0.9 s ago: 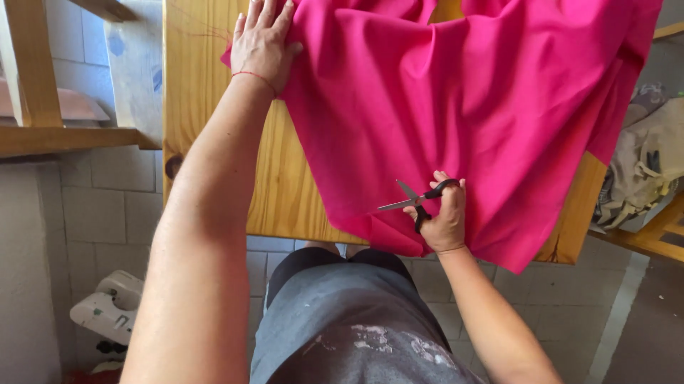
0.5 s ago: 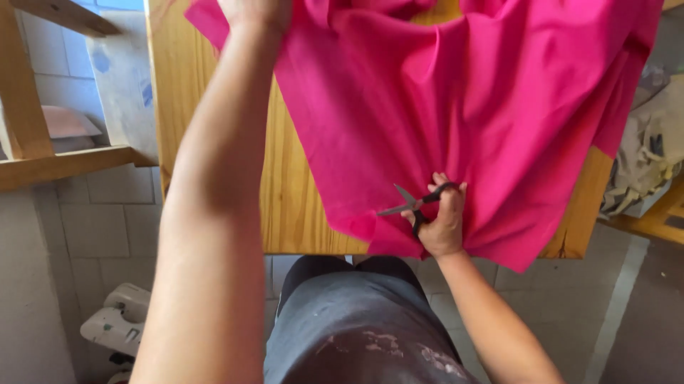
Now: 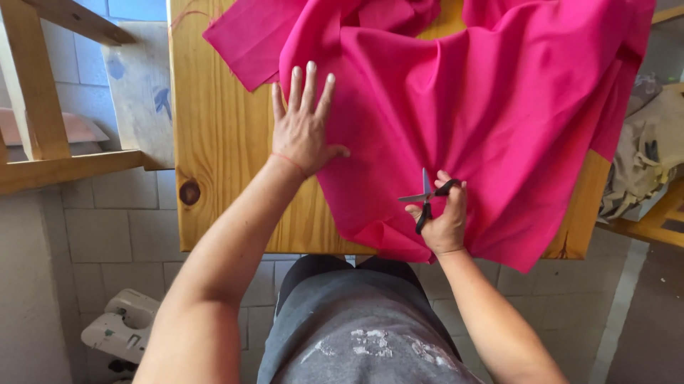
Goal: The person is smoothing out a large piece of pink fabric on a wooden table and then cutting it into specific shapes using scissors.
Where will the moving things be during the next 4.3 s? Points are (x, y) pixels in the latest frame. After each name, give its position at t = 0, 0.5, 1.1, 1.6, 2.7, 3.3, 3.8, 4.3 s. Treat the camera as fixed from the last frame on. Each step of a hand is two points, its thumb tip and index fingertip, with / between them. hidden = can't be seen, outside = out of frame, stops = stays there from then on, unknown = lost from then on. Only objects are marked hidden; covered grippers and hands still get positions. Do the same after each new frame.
large pink fabric: (465, 137) (456, 142) (464, 154) (459, 159) (451, 179) stops
black-handled scissors: (429, 197) (469, 80) (427, 240) (449, 296) (431, 305) (420, 295) (418, 292) (416, 286)
left hand: (350, 154)/(331, 75) (354, 243)/(361, 175) (359, 256)/(362, 238) (377, 254)/(350, 233) (390, 296)/(382, 284) stops
right hand: (404, 208)/(444, 180) (443, 102)/(486, 76) (415, 270)/(420, 228) (458, 333)/(446, 302) (433, 332)/(426, 319) (413, 318)/(418, 314) (412, 317)/(419, 315) (408, 307)/(417, 307)

